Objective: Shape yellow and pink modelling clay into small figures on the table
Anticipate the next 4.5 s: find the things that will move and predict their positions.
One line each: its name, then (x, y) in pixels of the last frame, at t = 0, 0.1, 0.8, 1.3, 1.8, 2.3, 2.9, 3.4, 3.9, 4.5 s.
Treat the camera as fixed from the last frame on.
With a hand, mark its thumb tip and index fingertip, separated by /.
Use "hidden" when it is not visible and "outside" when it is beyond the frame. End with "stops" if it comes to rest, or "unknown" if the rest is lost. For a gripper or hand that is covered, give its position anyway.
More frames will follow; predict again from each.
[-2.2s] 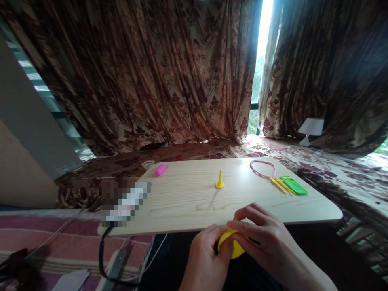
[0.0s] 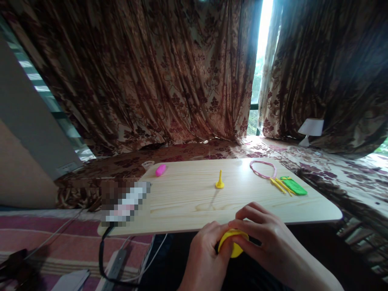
yellow clay cone cap: (232, 241) (231, 241) (233, 242) (234, 243) (233, 239) (230, 235) (229, 233) (229, 237) (232, 242) (235, 242)
left hand: (235, 235)/(241, 231) (234, 235)/(239, 233) (234, 242)/(243, 231) (234, 243)/(240, 242) (230, 238)/(237, 239) (225, 240)/(233, 234) (226, 235)/(234, 224) (230, 232)/(237, 222) (235, 231)/(242, 230) (232, 232)/(237, 225)
right hand: (236, 236)/(226, 233) (236, 235)/(227, 237) (237, 234)/(233, 239) (237, 236)/(232, 244) (238, 232)/(240, 242) (238, 233)/(230, 232) (241, 228)/(231, 230) (237, 228)/(228, 230) (236, 230)/(228, 228) (240, 228)/(228, 225)

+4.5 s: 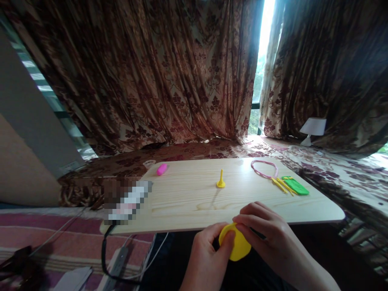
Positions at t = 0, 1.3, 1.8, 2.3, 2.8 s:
yellow clay cone cap: (236, 242) (232, 236) (231, 239) (233, 235) (234, 214)
left hand: (233, 232)/(237, 225) (228, 233)/(236, 226) (231, 235)/(240, 229) (232, 228)/(236, 228) (215, 212)/(233, 221)
right hand: (241, 227)/(229, 225) (237, 239)/(224, 219) (241, 237)/(225, 228) (239, 228)/(239, 238) (250, 217)/(239, 202)

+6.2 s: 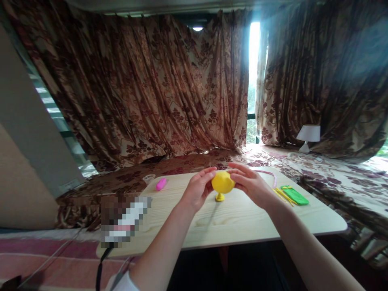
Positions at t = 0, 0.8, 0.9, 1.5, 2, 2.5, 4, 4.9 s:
yellow clay cone cap: (222, 182) (233, 210) stops
left hand: (216, 174)/(217, 170) (220, 191)/(219, 187) stops
right hand: (232, 176)/(228, 166) (230, 196)/(226, 186) (226, 194)/(224, 187) (223, 189)/(222, 187) (220, 184)/(221, 184) (222, 186)/(222, 184) (225, 195)/(225, 193) (226, 194)/(225, 191)

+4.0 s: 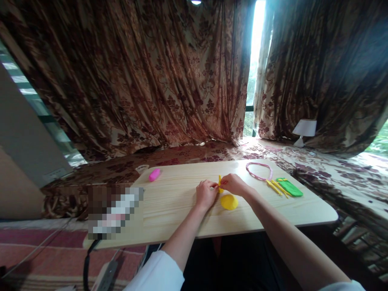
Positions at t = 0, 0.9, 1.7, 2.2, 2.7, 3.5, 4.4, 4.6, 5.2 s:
right hand: (220, 187)/(220, 185) (221, 186)/(221, 183) (221, 187)/(221, 184) (218, 186)/(217, 183) (220, 185)/(219, 182) (216, 188)/(216, 185) (214, 183)/(213, 180) stops

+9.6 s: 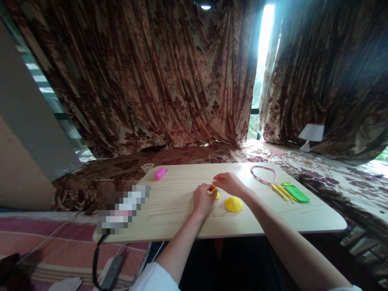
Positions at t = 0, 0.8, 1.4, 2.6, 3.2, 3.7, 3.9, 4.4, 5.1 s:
left hand: (215, 190)/(213, 186) (215, 190)/(213, 187) (218, 189)/(215, 189) (220, 188)/(218, 187) (221, 186)/(220, 188) (221, 188)/(221, 186) (221, 187)/(221, 189) (218, 190)/(219, 191) (218, 188)/(217, 186)
right hand: (214, 183)/(214, 182) (214, 184)/(214, 181) (216, 184)/(216, 183) (222, 196)/(222, 192) stops

